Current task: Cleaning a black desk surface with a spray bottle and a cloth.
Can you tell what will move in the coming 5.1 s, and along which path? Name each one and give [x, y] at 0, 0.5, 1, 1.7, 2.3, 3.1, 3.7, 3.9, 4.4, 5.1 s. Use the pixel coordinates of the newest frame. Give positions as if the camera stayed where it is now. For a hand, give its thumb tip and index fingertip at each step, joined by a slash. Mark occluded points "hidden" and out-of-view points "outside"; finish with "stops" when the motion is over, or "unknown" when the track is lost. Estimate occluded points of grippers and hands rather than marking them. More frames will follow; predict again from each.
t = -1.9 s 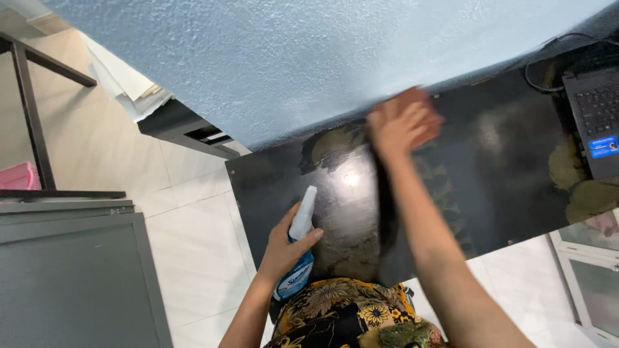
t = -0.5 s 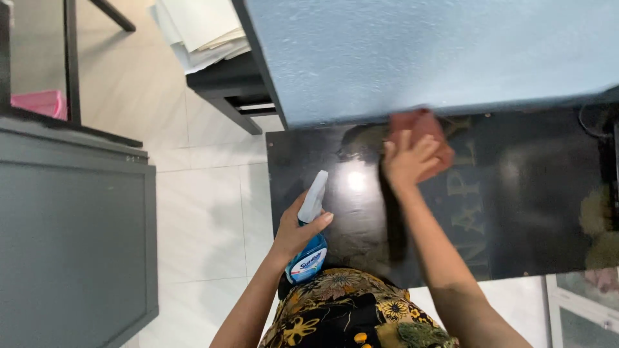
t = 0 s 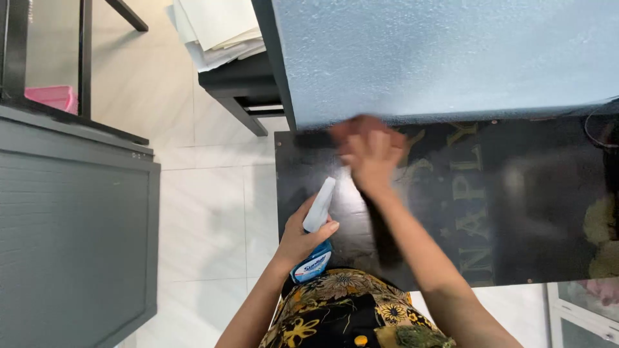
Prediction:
reddish-brown cloth: [366, 137] [321, 135] [394, 145] [302, 134] [310, 153] [468, 166] [502, 152] [466, 155] [465, 165] [518, 165]
blue spray bottle with white nozzle: [314, 237] [312, 230] [315, 234] [311, 235] [314, 240] [344, 243] [350, 246] [350, 247] [350, 244] [345, 238]
left hand: [335, 226]/[326, 191] [333, 221]/[324, 189] [336, 224]/[329, 191] [330, 228]/[320, 193] [332, 232]/[324, 203] [367, 238]/[359, 202] [374, 242]/[364, 205] [373, 240]/[363, 205] [371, 236]/[362, 202] [370, 241]/[357, 205]
right hand: [348, 158]/[356, 139] [299, 150]/[304, 132] [381, 161]/[386, 146] [286, 149]/[285, 132] [300, 171]/[300, 151] [453, 171]/[461, 164] [483, 145]/[496, 136] [444, 162]/[458, 150] [450, 173]/[461, 161] [492, 157]/[507, 151]

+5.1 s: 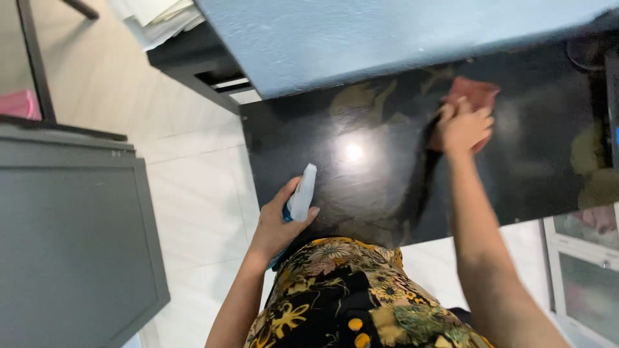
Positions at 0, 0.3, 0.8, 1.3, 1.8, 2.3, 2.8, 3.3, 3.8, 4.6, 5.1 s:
reddish-brown cloth: [467, 111] [310, 164] [316, 154] [309, 159] [274, 161] [272, 179] [247, 117] [389, 113] [323, 137] [457, 141] [326, 168]
blue spray bottle with white nozzle: [294, 213] [261, 215] [256, 216] [259, 215] [252, 214] [236, 232] [236, 245] [267, 246] [277, 263] [300, 250] [307, 248]
left hand: [317, 211]/[303, 179] [281, 219]/[264, 189] [276, 220]/[258, 191] [277, 221]/[258, 189] [272, 216]/[250, 184] [254, 235]/[232, 206] [255, 248]/[232, 216] [289, 252]/[268, 214] [301, 265]/[281, 231] [323, 251]/[306, 216] [329, 253]/[317, 216]
right hand: [441, 108]/[456, 100] [304, 178]/[303, 164] [312, 168]/[315, 153] [300, 181]/[299, 163] [274, 177]/[267, 161] [268, 207]/[257, 189] [234, 140]/[230, 119] [376, 131]/[382, 115] [315, 128]/[319, 136] [438, 136]/[449, 130] [319, 183]/[321, 179]

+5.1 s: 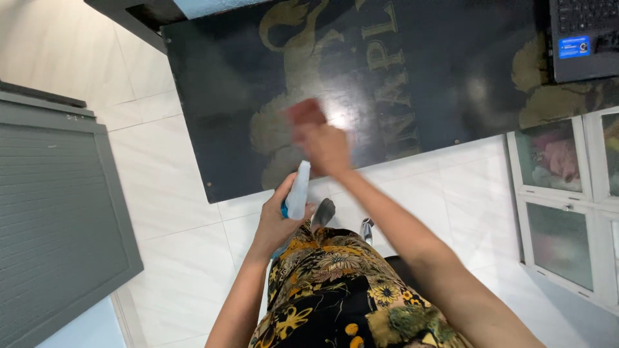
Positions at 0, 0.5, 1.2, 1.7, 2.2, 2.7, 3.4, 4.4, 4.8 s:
reddish-brown cloth: [309, 126] [446, 98] [321, 131] [440, 90] [217, 134] [341, 99] [208, 85] [272, 176] [251, 91]
blue spray bottle with white nozzle: [292, 206] [289, 208] [290, 213] [308, 217] [258, 219] [259, 221] [239, 220] [258, 212] [259, 197]
left hand: [315, 209]/[301, 173] [312, 214]/[293, 180] [312, 217]/[294, 183] [336, 224]/[320, 184] [274, 216]/[248, 193] [278, 219]/[255, 193] [257, 216]/[235, 190] [277, 212]/[252, 184] [276, 198]/[258, 171]
right hand: [302, 142]/[304, 137] [427, 101]/[442, 94] [315, 141]/[310, 142] [423, 99]/[435, 90] [216, 158]/[204, 143] [329, 115]/[334, 95] [202, 120]/[189, 90] [273, 209]/[257, 189] [245, 122]/[234, 97]

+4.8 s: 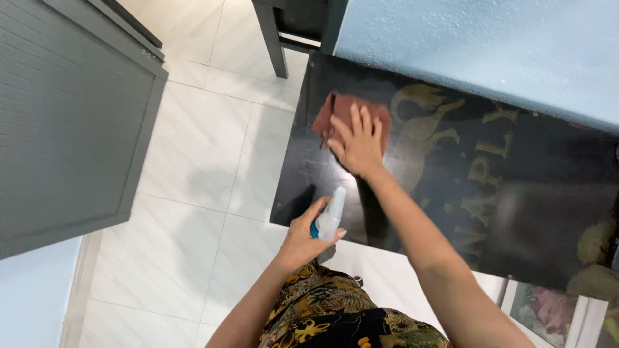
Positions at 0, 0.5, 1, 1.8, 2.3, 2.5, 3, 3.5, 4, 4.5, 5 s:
reddish-brown cloth: [352, 122] [357, 94] [373, 215] [400, 102] [395, 168] [393, 212] [410, 167] [435, 117] [404, 195] [410, 203] [448, 138]
blue spray bottle with white nozzle: [325, 223] [332, 219] [333, 247] [348, 224] [338, 249] [343, 253] [355, 249] [366, 233] [348, 250] [355, 253] [366, 241]
left hand: [343, 234]/[333, 198] [350, 230]/[340, 193] [360, 253]/[348, 214] [372, 237]/[362, 196] [367, 256]/[358, 215] [371, 263]/[366, 220] [386, 257]/[381, 217] [390, 248]/[380, 208] [377, 258]/[373, 218] [385, 262]/[379, 220] [391, 257]/[383, 214]
right hand: [331, 144]/[334, 119] [331, 110]/[339, 85] [348, 232]/[352, 208] [371, 111]/[383, 89] [367, 179]/[378, 156] [366, 223]/[375, 200] [378, 175]/[392, 152] [404, 117]/[420, 98] [376, 202]/[389, 181] [381, 210]/[392, 188] [415, 140]/[433, 121]

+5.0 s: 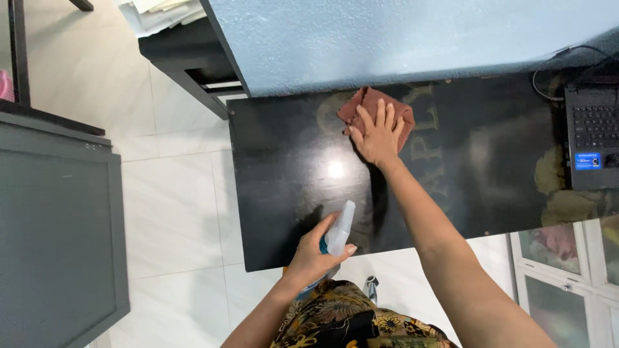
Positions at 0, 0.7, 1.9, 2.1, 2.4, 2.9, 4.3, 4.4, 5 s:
reddish-brown cloth: [377, 118] [373, 202] [387, 102] [385, 123] [367, 176] [365, 177] [335, 128] [321, 149] [382, 111]
blue spray bottle with white nozzle: [330, 244] [326, 262] [350, 235] [329, 240] [322, 259] [363, 242] [463, 245] [456, 241] [461, 207]
left hand: [354, 250]/[339, 212] [356, 263]/[341, 221] [373, 248]/[358, 205] [357, 247]/[340, 205] [349, 261]/[332, 221] [378, 258]/[356, 210] [361, 152]/[356, 124] [347, 176]/[344, 149] [406, 130]/[405, 100]
right hand: [351, 130]/[361, 107] [349, 216]/[354, 193] [360, 110]/[372, 88] [358, 137]/[369, 112] [344, 190]/[350, 166] [357, 278]/[365, 220] [445, 216]/[451, 201] [439, 217]/[445, 201] [453, 190]/[464, 168]

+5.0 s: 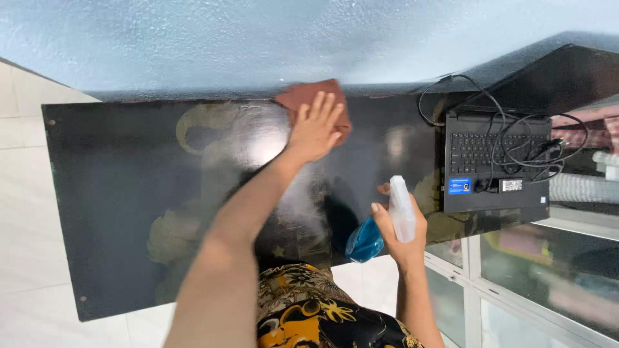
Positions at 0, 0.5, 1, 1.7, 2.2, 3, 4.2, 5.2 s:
reddish-brown cloth: [315, 111] [262, 149] [316, 136] [346, 119] [110, 148] [304, 133] [350, 178] [259, 206]
blue spray bottle with white nozzle: [382, 225] [406, 194] [423, 217] [434, 205] [402, 208] [413, 233] [447, 266] [448, 236]
left hand: [337, 135]/[338, 103] [291, 178]/[286, 147] [338, 167]/[339, 138] [366, 143]/[368, 113] [165, 157]/[133, 132] [335, 158]/[327, 125] [366, 211]/[371, 180] [284, 236]/[282, 206]
right hand: [376, 209]/[387, 186] [397, 165]/[412, 148] [427, 196]/[440, 176] [436, 186]/[446, 166] [396, 181]/[414, 162] [414, 219]/[427, 195] [454, 248]/[473, 223] [464, 217]/[476, 204]

